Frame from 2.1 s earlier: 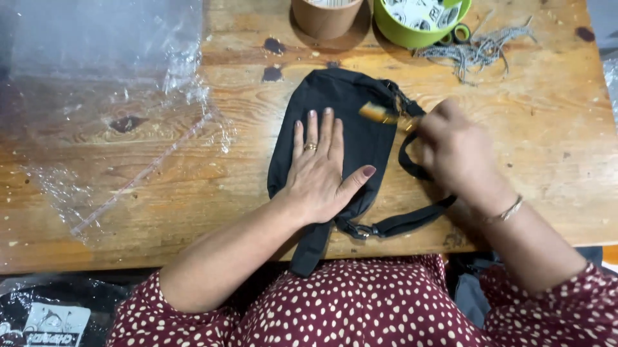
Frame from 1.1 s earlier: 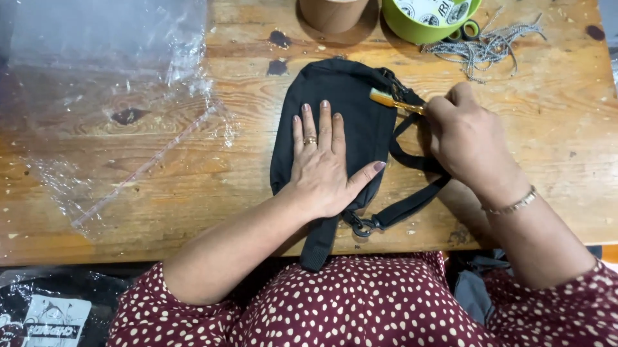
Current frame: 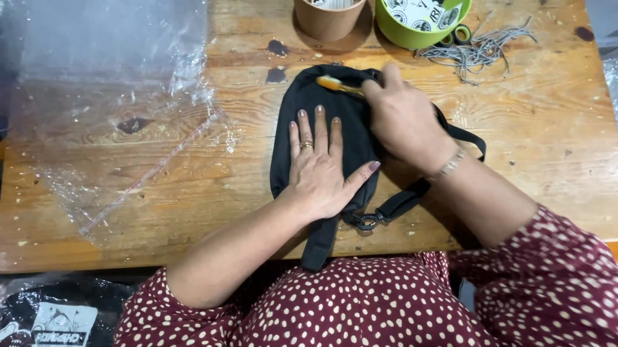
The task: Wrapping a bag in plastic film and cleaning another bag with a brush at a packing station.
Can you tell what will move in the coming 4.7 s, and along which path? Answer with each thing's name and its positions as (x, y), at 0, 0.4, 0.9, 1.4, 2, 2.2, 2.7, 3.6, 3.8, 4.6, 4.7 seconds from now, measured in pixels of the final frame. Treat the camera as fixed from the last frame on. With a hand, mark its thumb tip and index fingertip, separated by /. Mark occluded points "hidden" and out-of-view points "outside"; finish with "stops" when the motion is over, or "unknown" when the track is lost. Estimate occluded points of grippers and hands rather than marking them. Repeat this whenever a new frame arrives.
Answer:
orange toothbrush: (353, 91) (350, 88) (362, 89) (375, 137) (388, 169) (394, 126) (366, 131) (392, 141) (386, 163) (391, 138) (403, 111)
left hand: (374, 162)/(336, 118) (374, 161)/(336, 118) (367, 155)/(340, 117) (348, 134)/(318, 107) (359, 144)/(326, 117) (362, 147)/(327, 119) (370, 161)/(327, 121) (359, 142)/(321, 113) stops
right hand: (381, 101)/(379, 100) (376, 104)/(373, 100) (388, 91)/(387, 98) (397, 158)/(400, 154) (423, 178)/(414, 170) (420, 145)/(418, 136) (396, 135)/(392, 125) (420, 143)/(415, 137) (412, 153)/(403, 149) (417, 134)/(416, 136) (423, 123)/(425, 126)

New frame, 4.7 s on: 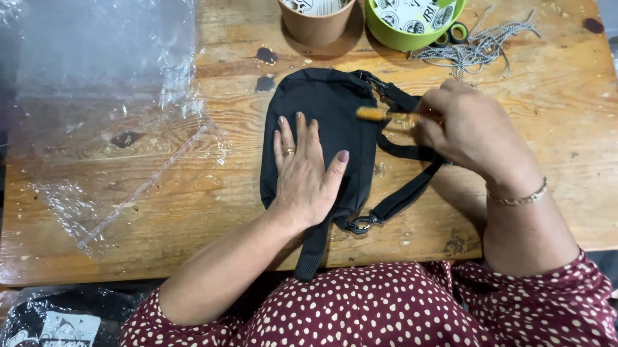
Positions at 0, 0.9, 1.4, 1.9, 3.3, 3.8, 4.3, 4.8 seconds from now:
black sling bag with strap: (319, 147) (320, 146) (318, 146) (318, 146) (326, 115) (319, 146) (321, 150) (318, 155)
orange toothbrush: (394, 118) (389, 107) (375, 152) (377, 129) (384, 221) (373, 139) (376, 161) (368, 172)
left hand: (345, 154)/(313, 121) (332, 147)/(312, 119) (338, 158)/(305, 111) (343, 161)/(308, 114) (227, 102)/(288, 82) (304, 129)/(277, 95) (351, 203)/(304, 116) (351, 207)/(300, 121)
right hand: (414, 129)/(417, 132) (412, 110)/(421, 112) (394, 150)/(390, 157) (407, 128)/(407, 123) (407, 171)/(396, 163) (388, 157)/(387, 139) (391, 154)/(398, 157) (392, 158)/(390, 161)

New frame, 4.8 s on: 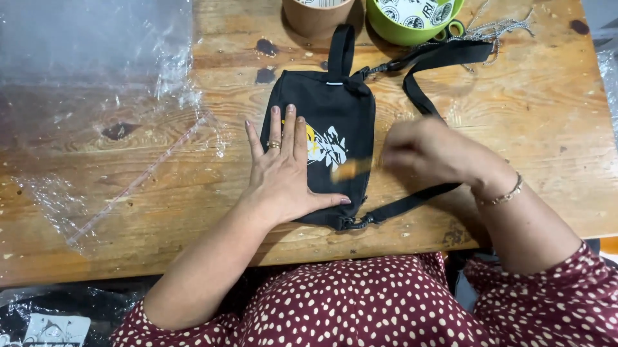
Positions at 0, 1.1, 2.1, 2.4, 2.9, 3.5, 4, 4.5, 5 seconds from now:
orange toothbrush: (368, 164) (390, 101) (315, 89) (384, 106) (311, 187) (373, 193) (366, 168) (375, 179) (389, 108)
left hand: (351, 199)/(300, 114) (351, 196)/(295, 111) (355, 198)/(298, 114) (356, 198)/(297, 113) (327, 138)/(296, 119) (342, 158)/(298, 112) (343, 161)/(305, 108) (348, 165)/(324, 116) (348, 168)/(321, 115)
right hand: (392, 150)/(389, 154) (405, 119)/(400, 115) (338, 90)/(340, 96) (401, 110)/(408, 112) (329, 190)/(326, 192) (392, 194)/(398, 195) (382, 164)/(390, 166) (391, 172)/(393, 171) (398, 121)/(400, 122)

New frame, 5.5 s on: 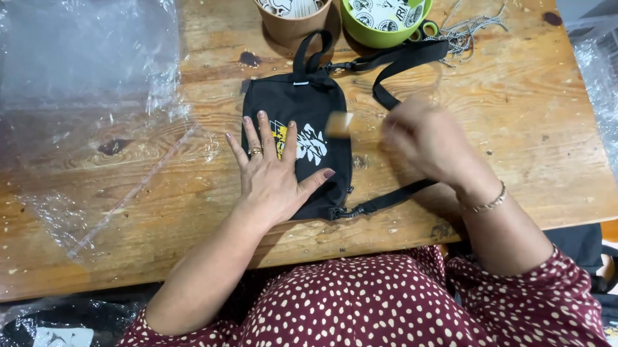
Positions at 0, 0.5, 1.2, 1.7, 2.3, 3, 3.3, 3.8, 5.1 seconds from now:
black sling bag with strap: (295, 147) (297, 146) (299, 147) (299, 149) (298, 146) (295, 150) (297, 147) (300, 148) (309, 155)
orange toothbrush: (364, 126) (348, 136) (280, 107) (400, 116) (372, 164) (304, 180) (363, 162) (370, 151) (370, 108)
left hand: (330, 169)/(293, 121) (339, 194)/(278, 117) (345, 194)/(279, 125) (346, 193)/(279, 124) (342, 183)/(281, 123) (298, 102)/(301, 81) (308, 119)/(298, 87) (307, 125)/(302, 91) (358, 196)/(340, 136)
right hand: (389, 130)/(390, 132) (359, 144)/(363, 143) (312, 112)/(310, 115) (409, 114)/(425, 124) (393, 158)/(397, 160) (332, 181)/(321, 173) (382, 170)/(379, 160) (380, 151)/(384, 149) (394, 117)/(386, 116)

